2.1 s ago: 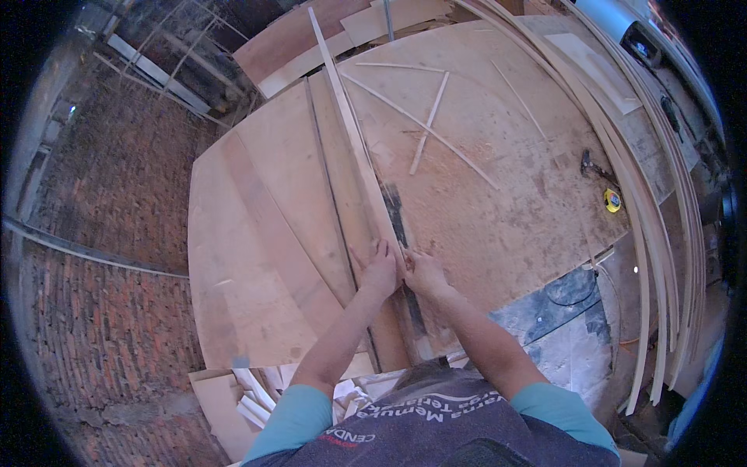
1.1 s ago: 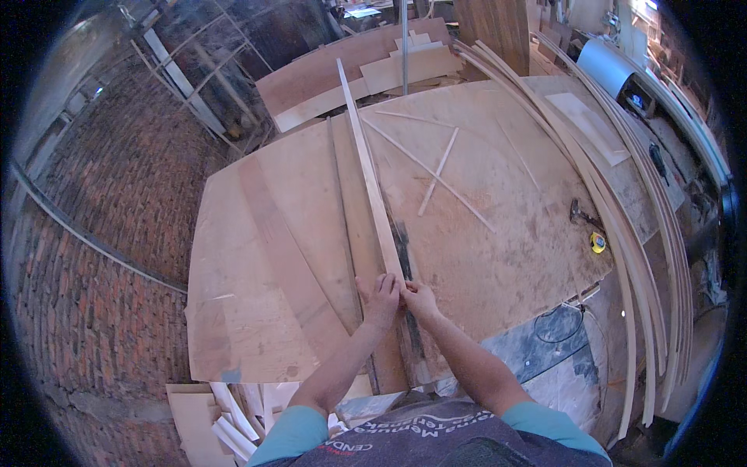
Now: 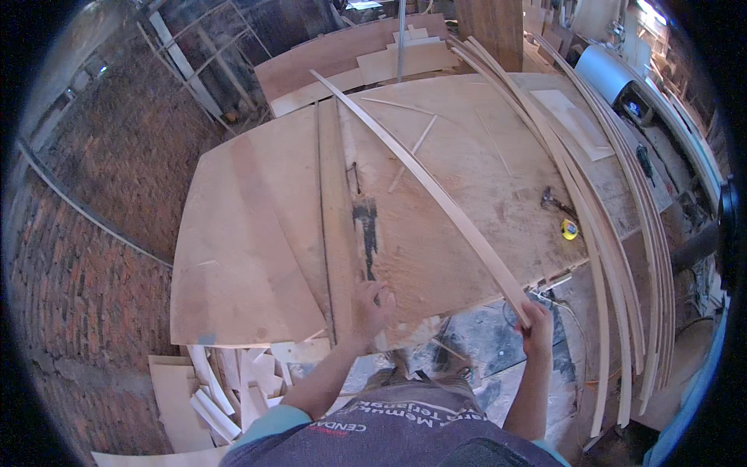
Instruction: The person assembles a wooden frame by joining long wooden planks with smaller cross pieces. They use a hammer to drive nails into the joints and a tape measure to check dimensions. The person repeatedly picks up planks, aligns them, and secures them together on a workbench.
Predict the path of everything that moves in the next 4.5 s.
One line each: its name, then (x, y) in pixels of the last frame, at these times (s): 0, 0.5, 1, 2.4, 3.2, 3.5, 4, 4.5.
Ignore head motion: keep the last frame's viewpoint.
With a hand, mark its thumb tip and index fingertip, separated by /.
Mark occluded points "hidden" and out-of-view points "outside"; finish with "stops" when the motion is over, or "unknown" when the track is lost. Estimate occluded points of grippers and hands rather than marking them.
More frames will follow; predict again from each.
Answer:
long pale wooden strip: (437, 193) (504, 244) (526, 282) (493, 389) (432, 461) (428, 463) (489, 412) (450, 348)
left hand: (390, 298)/(383, 283) (454, 250)/(456, 259) (475, 204)/(488, 216) (378, 440)/(368, 434) outside outside/(420, 463) (405, 465)/(410, 462) (392, 458)/(403, 464)
right hand: (527, 303)/(521, 307) (629, 430)/(624, 426) unknown

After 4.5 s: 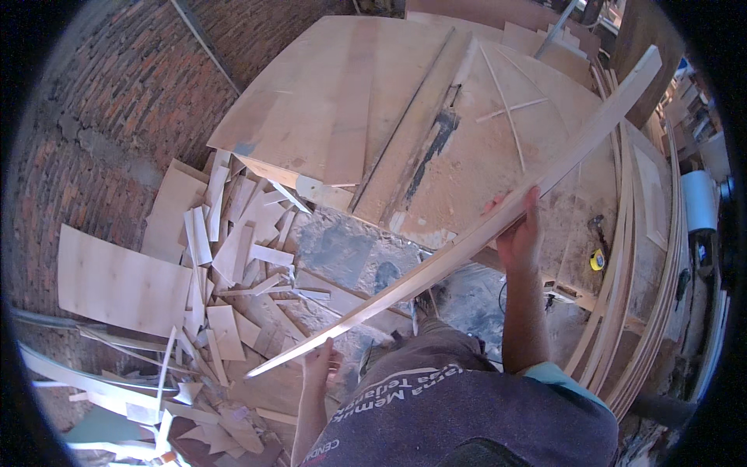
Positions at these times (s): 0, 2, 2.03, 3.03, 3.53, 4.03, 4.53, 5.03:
long pale wooden strip: (458, 251) (394, 249) (391, 250) (380, 254) (386, 240) (391, 225) (395, 212) (394, 206)
left hand: (331, 339)/(335, 353) (313, 385)/(307, 398) (313, 389)/(307, 401) (322, 384)/(319, 392) (326, 375)/(320, 388) (329, 359)/(326, 374) (333, 346)/(334, 363) (332, 338)/(326, 355)
right hand: (540, 192)/(510, 191) (424, 200)/(425, 196) (420, 202)/(423, 197) (403, 217)/(415, 198) (407, 207)/(419, 189) (411, 196)/(420, 180) (412, 185)/(425, 170) (415, 169)/(427, 157)

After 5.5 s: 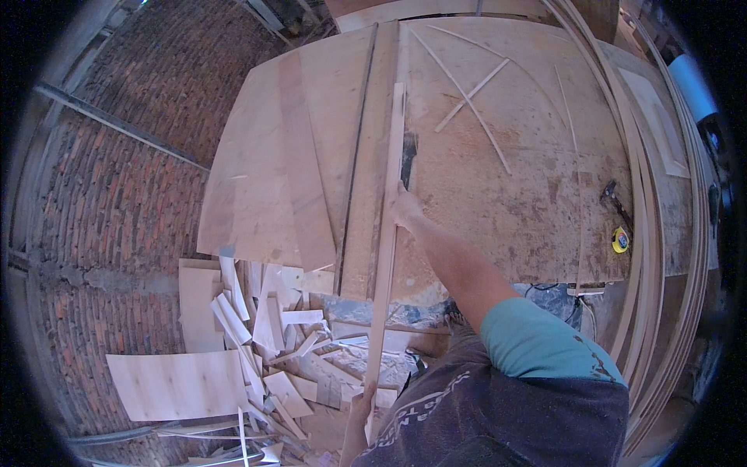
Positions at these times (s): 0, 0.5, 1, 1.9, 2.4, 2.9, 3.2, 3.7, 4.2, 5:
long pale wooden strip: (385, 251) (385, 255) (385, 253) (385, 244) (386, 238) (396, 225) (387, 231) (386, 228) (385, 227) (393, 230)
left hand: (374, 384)/(375, 400) (373, 383)/(375, 400) (375, 375)/(376, 391) (377, 355)/(379, 374) (378, 348)/(379, 371) (380, 338)/(380, 361) (379, 341)/(379, 365) (378, 339)/(379, 362) stops
right hand: (393, 203)/(403, 180) (385, 275)/(400, 245) (385, 262)/(400, 232) (386, 238)/(402, 210) (386, 231)/(403, 203) (398, 220)/(406, 195) (388, 222)/(403, 196) (387, 219)/(403, 195) (386, 215)/(400, 190) (389, 207)/(402, 181)

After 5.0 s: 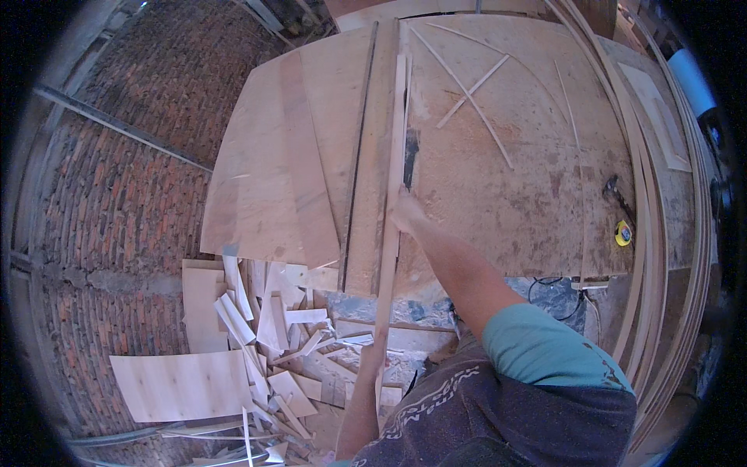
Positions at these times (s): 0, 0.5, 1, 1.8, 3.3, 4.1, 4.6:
long pale wooden strip: (391, 231) (384, 280) (383, 327) (382, 341) (399, 237) (474, 166) (491, 210)
thin wooden offcut: hidden hidden hidden (408, 289) (433, 317) stops
left hand: (382, 335)/(384, 360) (380, 380)/(382, 397) (384, 435)/(379, 423) (380, 449)/(384, 454) (398, 380)/(405, 395) (427, 306)/(425, 330) (437, 294)/(439, 321)
right hand: (386, 209)/(399, 183) (386, 268)/(399, 238) (379, 342)/(392, 312) (396, 367)/(397, 364) (560, 295)/(567, 293) (521, 389)/(521, 387) (507, 403)/(510, 403)

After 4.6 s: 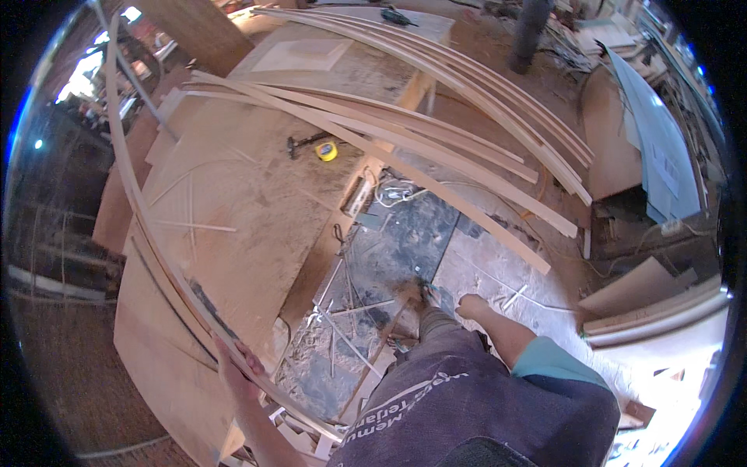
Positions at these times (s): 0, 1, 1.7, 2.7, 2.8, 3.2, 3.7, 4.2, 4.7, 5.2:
long pale wooden strip: (175, 280) (102, 333) (148, 308) (304, 199) (329, 190) (367, 163) (377, 161) (412, 156) (432, 137) (473, 165)
right hand: (457, 312)/(462, 308) (460, 306)/(458, 298) (461, 335)/(457, 292) (518, 316)/(523, 307) (529, 310)/(536, 304) (549, 309)/(561, 309) (517, 291)/(534, 292) (437, 196)/(440, 186) (475, 195)/(479, 183) (558, 254)/(561, 244)

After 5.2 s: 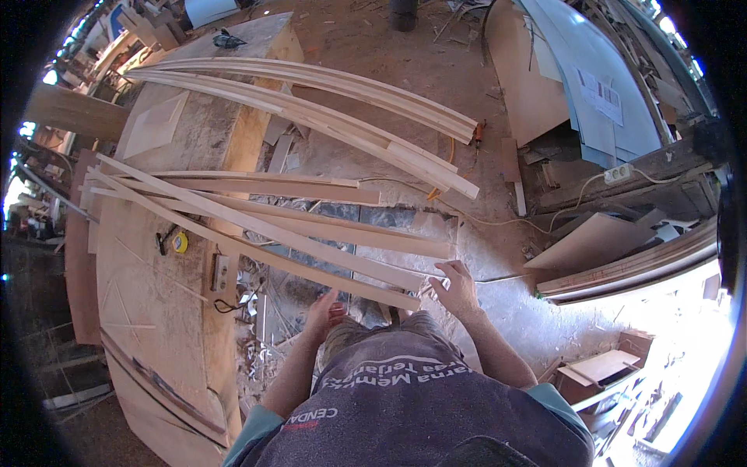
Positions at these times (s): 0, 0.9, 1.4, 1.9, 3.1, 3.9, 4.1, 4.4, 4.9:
bundle of long wooden strips: (315, 117) (315, 117) (315, 117) (342, 128) (348, 134) (335, 133) (326, 135) (322, 139) (325, 147)
short flat wooden piece: (423, 163) (423, 163) (423, 163) (427, 167) (476, 186) (506, 156) (499, 150) (496, 144) (502, 139)
left hand: (333, 290)/(337, 297) (375, 342)/(371, 352) (474, 250)/(467, 254) (418, 178)/(421, 198) (410, 171)/(433, 168) (413, 164)/(424, 181) (407, 176)/(421, 184) (409, 178)/(418, 183) (410, 185)/(416, 189)
right hand: (435, 281)/(439, 266) (479, 269)/(485, 257) (466, 209)/(463, 181) (454, 201)/(458, 182) (504, 220)/(511, 212) (532, 194)/(533, 185) (528, 185)/(525, 175) (521, 173)/(518, 163) (524, 165)/(516, 160)

